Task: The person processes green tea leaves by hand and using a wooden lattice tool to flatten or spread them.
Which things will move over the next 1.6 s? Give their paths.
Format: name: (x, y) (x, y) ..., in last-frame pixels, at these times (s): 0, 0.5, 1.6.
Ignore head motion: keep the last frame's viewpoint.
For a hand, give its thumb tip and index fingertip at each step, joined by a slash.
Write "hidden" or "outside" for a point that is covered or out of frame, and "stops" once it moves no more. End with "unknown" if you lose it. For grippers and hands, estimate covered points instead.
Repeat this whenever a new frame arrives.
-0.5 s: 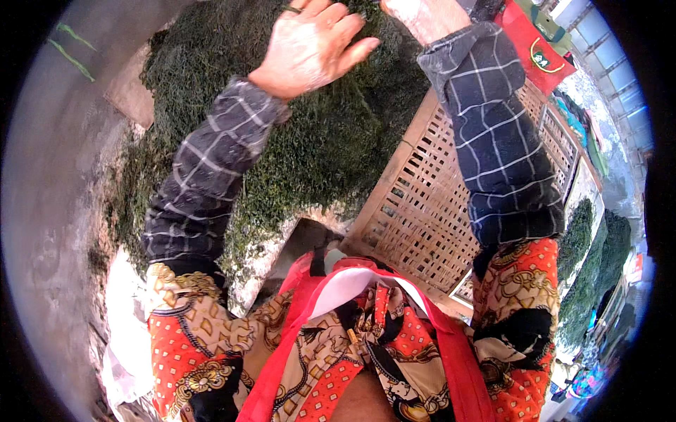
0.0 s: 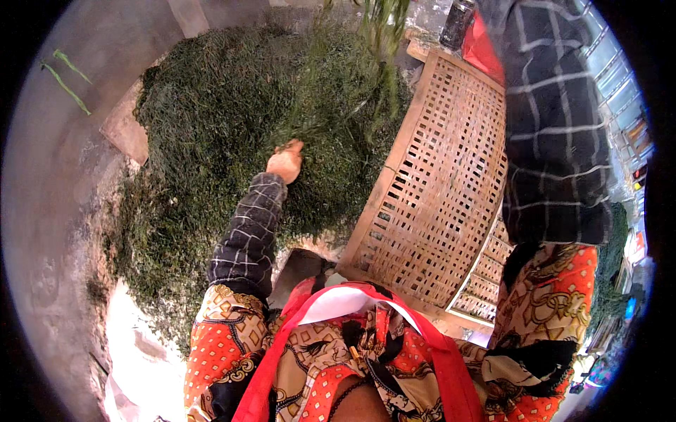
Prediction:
bunch of green tea leaves: (382, 26) (401, 62) (514, 196)
left hand: (298, 158)/(299, 146) (388, 67)/(381, 41) (511, 149)/(522, 157)
right hand: outside outside (529, 164)/(524, 167)

